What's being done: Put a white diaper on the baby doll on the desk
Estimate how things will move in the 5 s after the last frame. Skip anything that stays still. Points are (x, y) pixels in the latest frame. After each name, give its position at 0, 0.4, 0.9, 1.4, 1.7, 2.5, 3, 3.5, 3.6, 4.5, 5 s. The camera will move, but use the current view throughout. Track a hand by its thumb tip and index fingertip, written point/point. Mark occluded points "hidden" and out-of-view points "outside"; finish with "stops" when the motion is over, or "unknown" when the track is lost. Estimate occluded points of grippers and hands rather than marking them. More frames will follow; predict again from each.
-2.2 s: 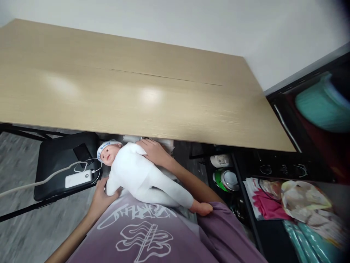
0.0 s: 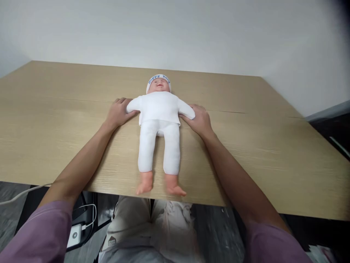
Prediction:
baby doll in white outfit: (160, 114) (160, 108) stops
white diaper: (174, 230) (174, 230) (174, 230) (174, 230) (174, 230) (174, 230) (174, 224) outside outside (161, 244) (153, 220)
left hand: (139, 111)/(133, 102) (141, 106)/(132, 96) (124, 111)/(119, 105) (126, 112)/(120, 100) (128, 112)/(123, 100) (125, 148)/(115, 128) (161, 213)/(157, 208) outside/(169, 251) outside (159, 245)/(148, 230) (128, 226)/(129, 213)
right hand: (178, 114)/(183, 109) (179, 111)/(185, 104) (191, 118)/(194, 110) (190, 116)/(194, 109) (190, 116)/(192, 112) (210, 155)/(214, 142) (193, 213)/(189, 210) outside outside (172, 240)/(170, 223) (146, 210)/(146, 186)

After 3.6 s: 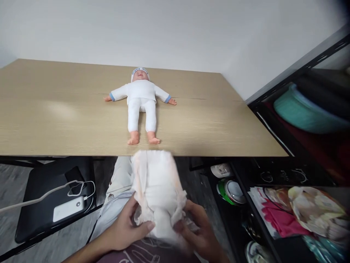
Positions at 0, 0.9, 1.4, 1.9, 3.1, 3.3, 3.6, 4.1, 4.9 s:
baby doll in white outfit: (141, 95) (141, 95) (141, 95) (141, 95) (143, 89) (142, 88) (141, 88) (138, 93) (140, 95)
white diaper: (159, 194) (145, 180) (139, 167) (141, 159) (143, 132) (142, 130) (141, 128) (138, 121) (138, 121)
left hand: (152, 221)/(150, 197) (144, 181)/(138, 179) (122, 171)/(123, 164) (139, 135)/(157, 136) (150, 98)/(157, 88) (150, 96)/(156, 87) (149, 97)/(156, 88) (147, 120)/(153, 113) (118, 133)/(132, 129)
right hand: (171, 214)/(173, 214) (151, 174)/(149, 163) (135, 165)/(134, 149) (138, 164)/(136, 150) (134, 114)/(135, 110) unknown

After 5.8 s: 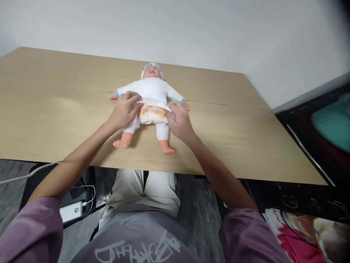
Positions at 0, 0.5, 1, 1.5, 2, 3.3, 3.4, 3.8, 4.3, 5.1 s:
white diaper: (152, 113) (151, 101) (151, 100) (149, 106) (152, 109) (151, 110) (151, 110) (150, 111) (151, 111) (151, 107)
left hand: (141, 104)/(143, 102) (149, 82)/(145, 87) (147, 85)/(139, 92) (146, 90)/(145, 97) (158, 82)/(157, 84) (167, 112)/(168, 100) (167, 111)/(168, 99) (167, 111)/(168, 98) (166, 111)/(167, 98) (152, 86)/(155, 80)
right hand: (167, 111)/(162, 112) (157, 86)/(160, 92) (163, 80)/(161, 78) (156, 95)/(149, 89) (173, 112)/(176, 113) (167, 97)/(172, 106) (162, 94)/(168, 104) (162, 92)/(166, 102) (165, 95)/(165, 102) (165, 111)/(159, 97)

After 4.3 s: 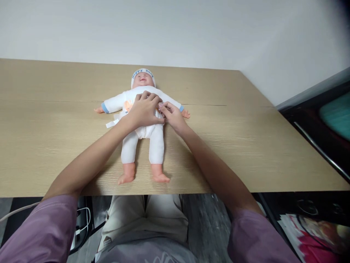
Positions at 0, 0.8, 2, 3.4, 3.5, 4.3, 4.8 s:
left hand: (162, 119)/(162, 105) (142, 94)/(145, 86) (118, 128)/(107, 127) (130, 99)/(129, 99) (133, 103)/(131, 101) (128, 102)/(128, 103) (143, 137)/(133, 135)
right hand: (158, 103)/(160, 109) (161, 121)/(153, 106) (127, 118)/(127, 119) (134, 102)/(138, 108) (135, 103)/(139, 108) (143, 113)/(150, 119) (152, 138)/(151, 136)

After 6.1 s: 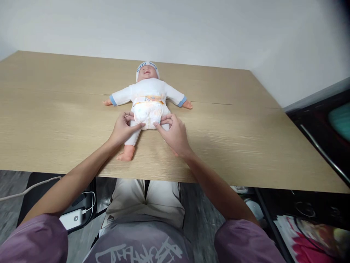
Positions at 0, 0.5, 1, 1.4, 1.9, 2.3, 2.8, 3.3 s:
baby doll in white outfit: (149, 99) (149, 99) (149, 99) (149, 99) (149, 99) (149, 99) (158, 116) (150, 236)
white diaper: (149, 113) (150, 112) (149, 114) (150, 113) (150, 113) (150, 113) (171, 133) (171, 243)
left hand: (145, 125)/(134, 117) (144, 116)/(141, 122) (144, 117)/(139, 124) (132, 111)/(129, 114) (127, 102)/(124, 111) (128, 99)/(120, 93) (136, 128)/(128, 128) (113, 262)/(120, 242)
right hand: (155, 122)/(162, 122) (153, 121)/(157, 124) (154, 122)/(157, 125) (165, 122)/(166, 122) (178, 97)/(177, 103) (172, 101)/(178, 95) (177, 109)/(176, 107) (166, 204)/(160, 188)

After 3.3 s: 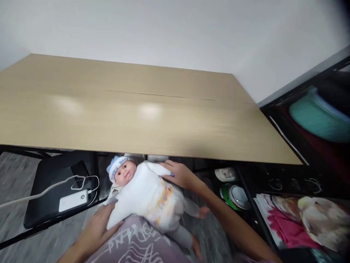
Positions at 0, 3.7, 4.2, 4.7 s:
baby doll in white outfit: (149, 193) (142, 195) stops
white diaper: (166, 206) hidden (168, 177) (170, 179)
left hand: (118, 222)/(123, 208) (174, 221)/(179, 204) stops
right hand: (162, 176)/(156, 165) (157, 163)/(159, 154) (171, 157)/(170, 153) (179, 160)/(176, 161)

